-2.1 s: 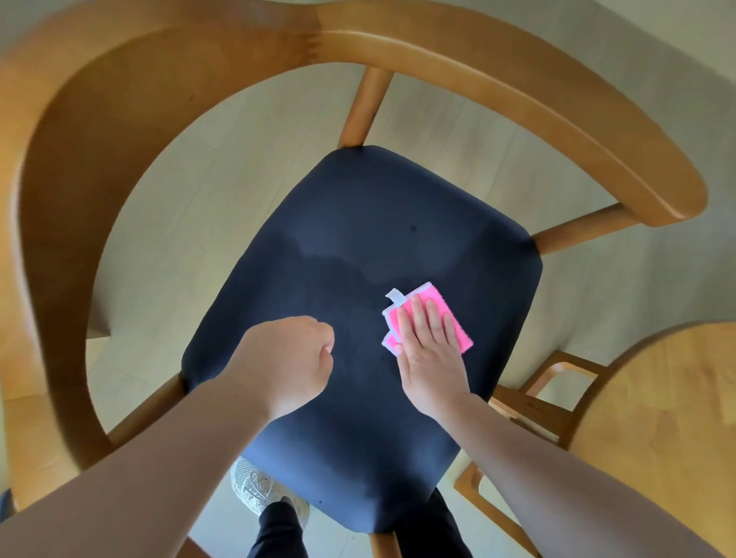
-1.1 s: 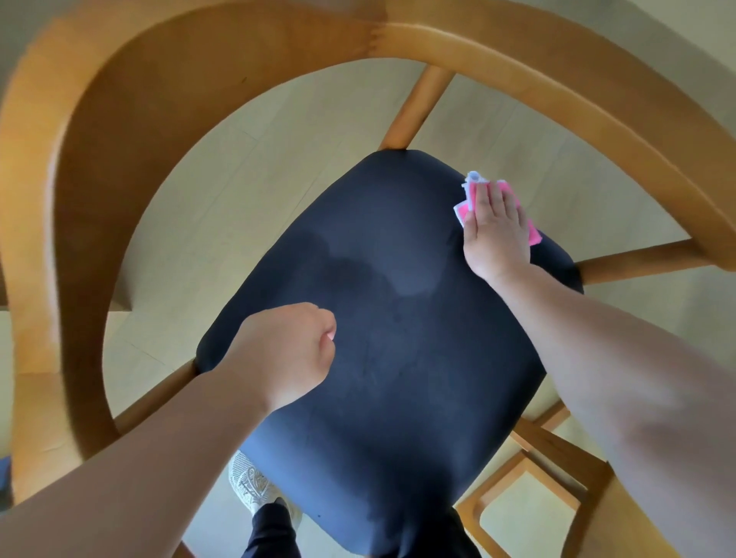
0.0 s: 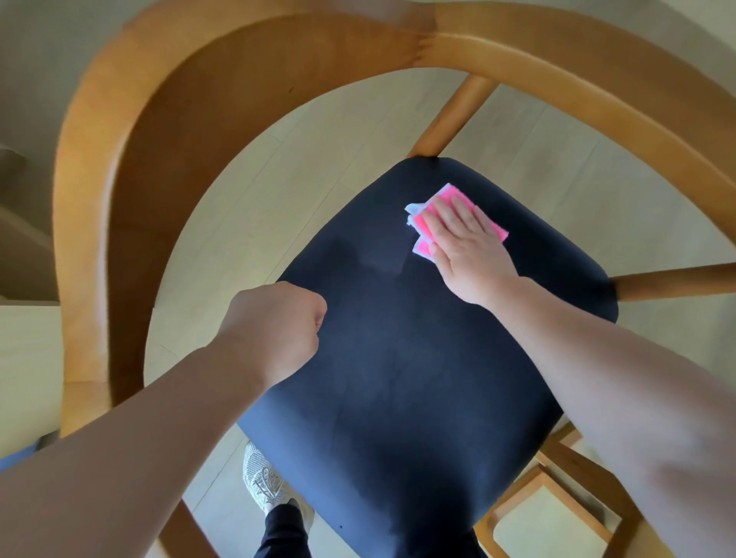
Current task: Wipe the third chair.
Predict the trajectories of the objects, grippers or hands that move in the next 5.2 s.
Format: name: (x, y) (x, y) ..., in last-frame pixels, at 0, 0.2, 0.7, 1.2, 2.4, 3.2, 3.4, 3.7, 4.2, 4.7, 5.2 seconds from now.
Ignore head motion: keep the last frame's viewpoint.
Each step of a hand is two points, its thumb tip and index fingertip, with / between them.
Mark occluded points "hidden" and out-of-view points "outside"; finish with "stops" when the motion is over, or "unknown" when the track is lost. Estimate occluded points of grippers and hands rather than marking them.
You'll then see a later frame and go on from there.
pink cleaning cloth: (455, 225) (474, 191) (414, 221) (348, 227) (435, 342) (403, 430) (328, 457) (346, 492) (332, 481) (409, 533) hidden
left hand: (281, 321)/(298, 330) (283, 316)/(302, 321) (291, 306)/(301, 306) (271, 303)/(284, 301) (290, 368)/(306, 363) outside outside outside outside outside unknown
right hand: (435, 242)/(430, 211) (452, 191)/(452, 165) (388, 245)/(384, 206) (332, 245)/(321, 226) (413, 361)/(412, 322) (409, 450)/(365, 426) (332, 479)/(292, 464) (364, 520)/(325, 520) (355, 499)/(326, 517) (399, 521)/(361, 537) unknown

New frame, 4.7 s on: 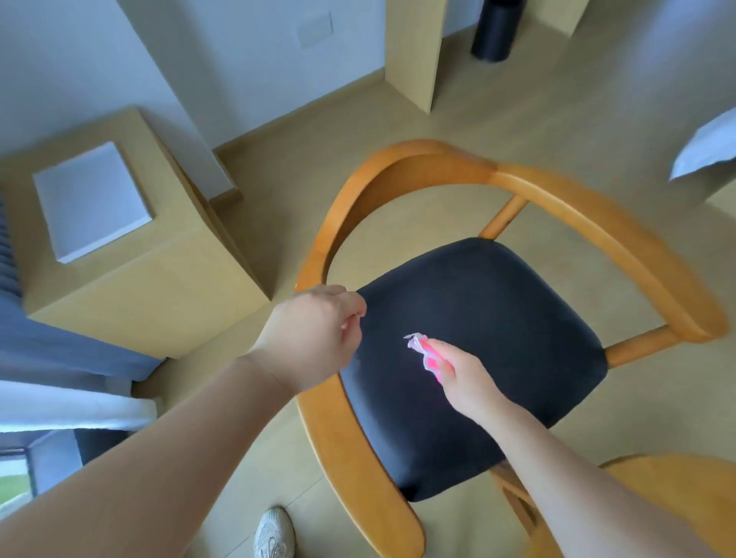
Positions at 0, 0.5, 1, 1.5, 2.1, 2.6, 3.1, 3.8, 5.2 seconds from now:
pink cleaning cloth: (430, 357) (353, 67) outside (296, 417) (384, 501) (364, 505) (359, 484) (327, 422) (302, 346)
left hand: (352, 313)/(365, 314) (411, 289)/(399, 129) outside (237, 421)/(251, 430) outside outside (246, 527)/(262, 521) (222, 454)/(232, 448) (214, 333)/(223, 329)
right hand: (426, 352)/(408, 347) outside unknown

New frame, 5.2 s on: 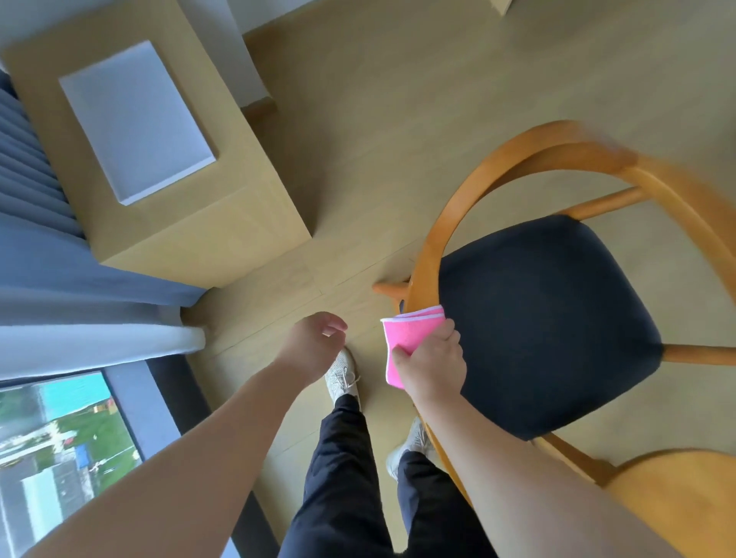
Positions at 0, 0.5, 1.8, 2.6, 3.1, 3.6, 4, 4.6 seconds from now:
pink cleaning cloth: (412, 343) (420, 269) (488, 172) (485, 181) (532, 154) (611, 174) (642, 188) (696, 225)
left hand: (337, 331)/(348, 329) (346, 258)/(356, 255) (395, 212)/(406, 207) (437, 175)/(449, 172) (498, 166)/(504, 171) (539, 167)/(541, 177) (575, 183)/(574, 192) (636, 225)/(634, 233)
right hand: (397, 347)/(449, 321) (414, 260)/(440, 265) (495, 169)/(545, 148) (484, 197)/(465, 164) (531, 165)/(524, 126) (609, 169)/(616, 147) (640, 183)/(656, 162) (681, 234)/(732, 203)

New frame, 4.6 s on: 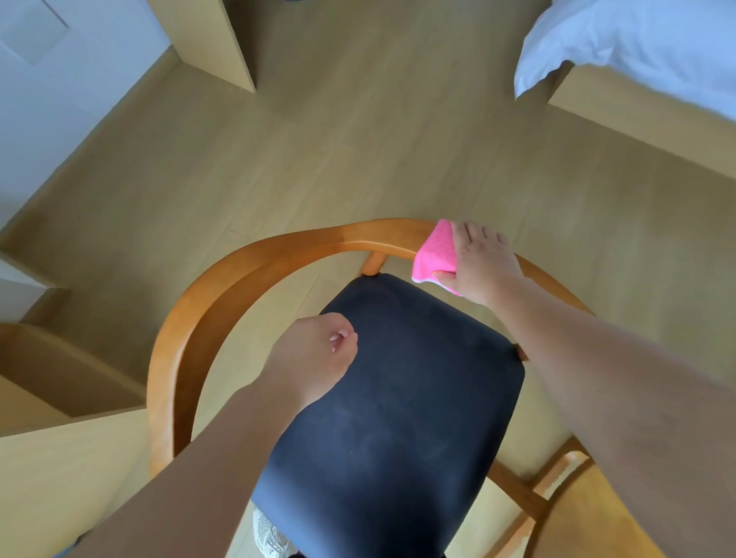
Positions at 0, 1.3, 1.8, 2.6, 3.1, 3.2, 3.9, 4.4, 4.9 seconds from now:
pink cleaning cloth: (440, 257) (566, 335) (575, 361) outside hidden hidden hidden outside outside
left hand: (349, 330)/(353, 340) (446, 385)/(444, 388) (420, 400)/(419, 405) outside unknown
right hand: (433, 273)/(456, 221) (558, 352)/(607, 314) (584, 389)/(615, 341) outside unknown

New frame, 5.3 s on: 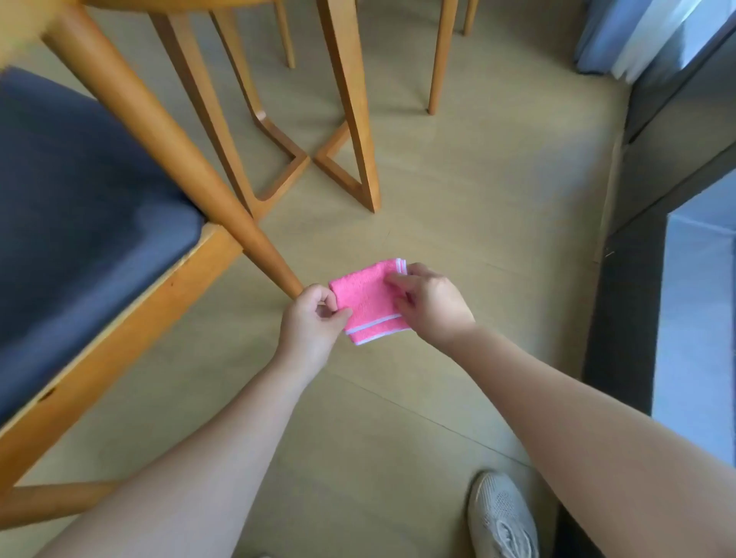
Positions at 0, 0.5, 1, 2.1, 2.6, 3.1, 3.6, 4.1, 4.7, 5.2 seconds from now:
pink cleaning cloth: (371, 300) (261, 245) (219, 207) (162, 139) (230, 209) (243, 235) (178, 159) (205, 197) (153, 316) (21, 448)
left hand: (346, 316)/(335, 312) (246, 273)/(230, 283) (159, 285)/(171, 287) (28, 335)/(36, 329) (30, 344)/(41, 343) (12, 378)/(30, 367) (29, 375)/(47, 362) (12, 390)/(36, 380) outside outside
right hand: (404, 299)/(385, 285) (293, 230)/(275, 213) (204, 218)/(230, 161) (145, 140)/(169, 86) (221, 213)/(233, 171) (231, 236)/(248, 197) (165, 153)/(186, 111) (206, 196)/(207, 150) (130, 337)/(161, 291) (33, 488)/outside

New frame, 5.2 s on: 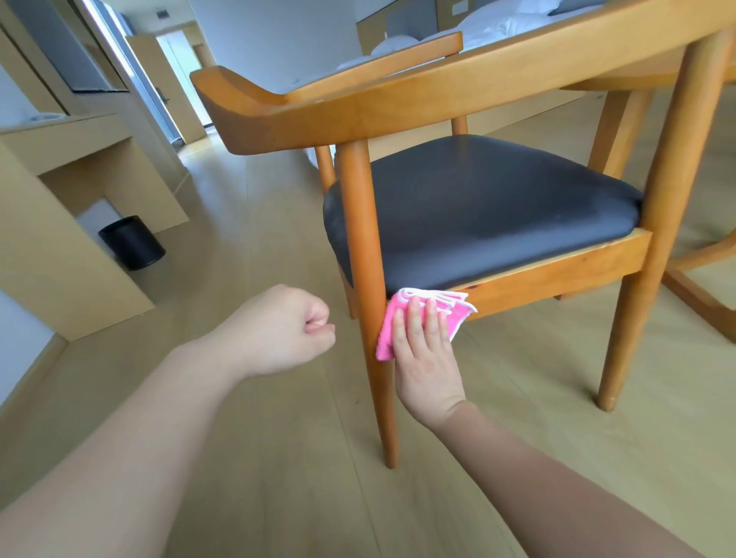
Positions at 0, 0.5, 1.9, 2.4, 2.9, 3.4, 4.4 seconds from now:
pink cleaning cloth: (422, 320) (463, 310) (463, 305) (398, 313) (379, 213) (382, 263) (707, 319)
left hand: (329, 328)/(296, 329) (365, 331)/(334, 328) (341, 348)/(315, 352) (312, 342)/(286, 350) (301, 327)/(272, 339) (305, 327)/(274, 339) (676, 316)/(657, 290)
right hand: (407, 352)/(401, 307) (472, 343)/(439, 303) (432, 332)/(447, 292) (394, 359)/(355, 328) (376, 259)/(347, 238) (374, 303)/(356, 289) (710, 297)/(675, 282)

